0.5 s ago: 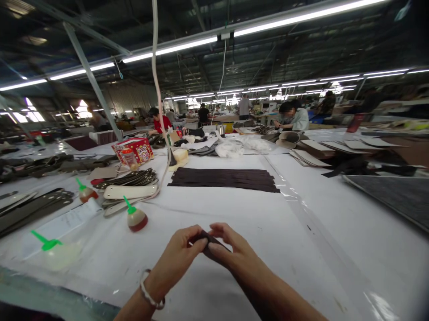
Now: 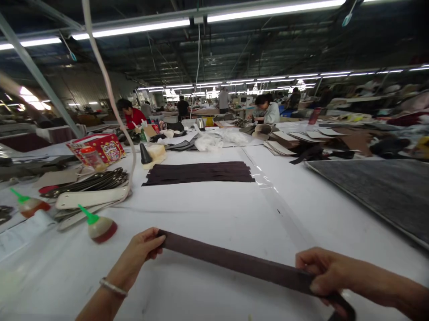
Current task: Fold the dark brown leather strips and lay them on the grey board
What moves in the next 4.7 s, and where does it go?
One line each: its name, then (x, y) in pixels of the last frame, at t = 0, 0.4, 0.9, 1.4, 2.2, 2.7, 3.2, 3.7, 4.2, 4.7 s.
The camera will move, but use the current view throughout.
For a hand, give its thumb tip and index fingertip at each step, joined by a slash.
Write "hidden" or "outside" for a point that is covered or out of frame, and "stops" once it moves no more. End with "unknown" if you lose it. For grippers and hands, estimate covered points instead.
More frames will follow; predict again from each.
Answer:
dark brown leather strip: (268, 270) (284, 268) (231, 262) (222, 259) (223, 258) (222, 258) (217, 255) (217, 254) (226, 255) (236, 254)
left hand: (169, 236)/(166, 240) (175, 255)/(172, 251) (158, 265)/(155, 251) (152, 278)/(163, 262) (154, 278)/(160, 263) (153, 279)/(160, 262) (150, 280)/(157, 262) (151, 281)/(157, 264) (148, 281)/(159, 266) (153, 272)/(169, 254)
right hand: (315, 292)/(305, 282) (316, 247)/(309, 239) (175, 257)/(166, 256) (172, 256)/(164, 257) (175, 257)/(164, 260) (176, 263)/(164, 260) (177, 261)/(158, 257) (178, 261)/(156, 257) (179, 257)/(164, 251) (181, 260)/(179, 265)

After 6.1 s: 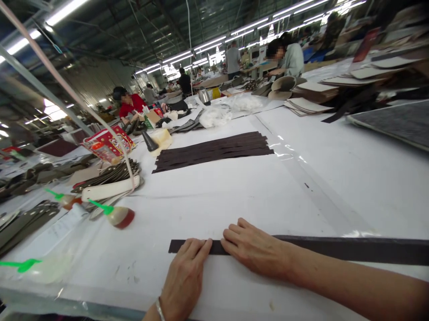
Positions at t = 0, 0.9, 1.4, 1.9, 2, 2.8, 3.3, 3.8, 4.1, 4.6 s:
dark brown leather strip: (292, 243) (308, 248) (306, 250) (298, 253) (297, 253) (274, 252) (271, 252) (274, 252) (273, 252) (270, 257)
left hand: (197, 257)/(216, 239) (239, 260)/(255, 243) (246, 262)/(265, 244) (242, 262)/(272, 245) (243, 262)/(272, 246) (261, 264)/(279, 246) (258, 266)/(281, 245) (258, 266)/(286, 247) (256, 260)/(282, 248) (295, 271)/(322, 254)
right hand: (231, 246)/(233, 252) (270, 249)/(273, 255) (295, 252)/(297, 257) (325, 255)/(316, 255) (327, 255)/(317, 254) (287, 255)/(287, 258) (324, 261)/(323, 265) (344, 259)/(341, 266) (340, 254)/(341, 265) (348, 257)/(343, 264)

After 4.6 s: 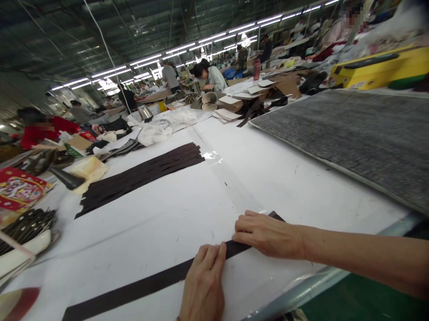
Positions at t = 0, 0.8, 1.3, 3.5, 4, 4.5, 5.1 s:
dark brown leather strip: (188, 268) (188, 271) (196, 273) (180, 273) (156, 282) (133, 197) (135, 181)
left hand: (210, 269)/(228, 243) (216, 268)/(236, 241) (226, 257)/(248, 235) (173, 298)/(160, 265) (76, 320)/(87, 304) (81, 210)/(81, 211) (86, 202)/(82, 199)
right hand: (242, 238)/(241, 245) (262, 236)/(258, 236) (274, 232)/(271, 233) unknown

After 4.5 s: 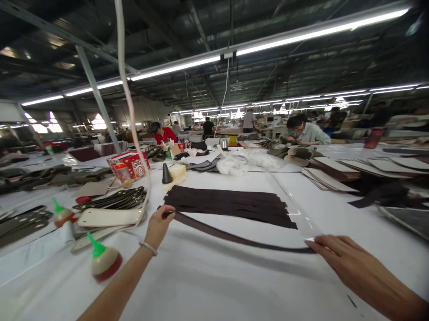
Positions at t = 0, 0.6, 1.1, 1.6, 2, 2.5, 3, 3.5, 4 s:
dark brown leather strip: (236, 239) (219, 209) (247, 217) hidden hidden hidden hidden hidden hidden
left hand: (176, 211)/(173, 211) (171, 200)/(169, 196) unknown
right hand: (336, 254)/(309, 246) (276, 217)/(260, 209) outside/(409, 298) unknown

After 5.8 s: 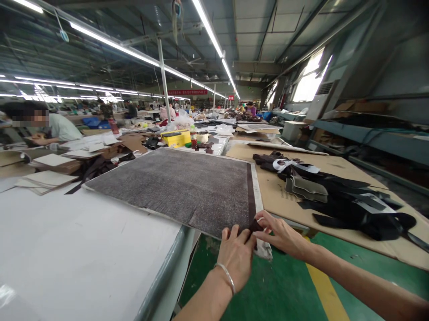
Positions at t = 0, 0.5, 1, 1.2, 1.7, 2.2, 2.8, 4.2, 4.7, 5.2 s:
dark brown leather strip: (249, 192) (250, 199) (352, 164) (259, 205) outside hidden hidden hidden hidden hidden
left hand: (252, 247)/(259, 239) (257, 254)/(257, 240) (258, 258)/(260, 245) (229, 247)/(236, 240) unknown
right hand: (255, 231)/(254, 222) (269, 199)/(264, 191) (330, 108)/(329, 99) (236, 182)/(229, 169) unknown

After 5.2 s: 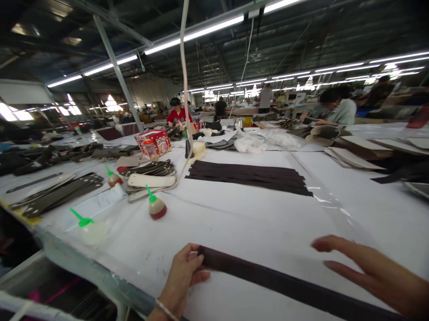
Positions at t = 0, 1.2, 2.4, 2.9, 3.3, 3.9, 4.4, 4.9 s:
dark brown leather strip: (308, 293) (267, 281) (267, 280) (262, 275) (257, 272) (265, 274) (294, 282) (301, 283)
left hand: (208, 255)/(203, 253) (190, 276)/(197, 261) (189, 276)/(198, 260) (183, 275)/(192, 261) (182, 274)/(192, 261) (182, 267)/(189, 263) (195, 261)/(205, 258) (192, 269)/(208, 258)
right hand: (298, 261)/(290, 248) (208, 256)/(198, 257) (206, 269)/(197, 263) (207, 267)/(193, 259) (210, 266)/(192, 258) (212, 262)/(194, 250) (211, 258)/(208, 264) (221, 269)/(221, 272)

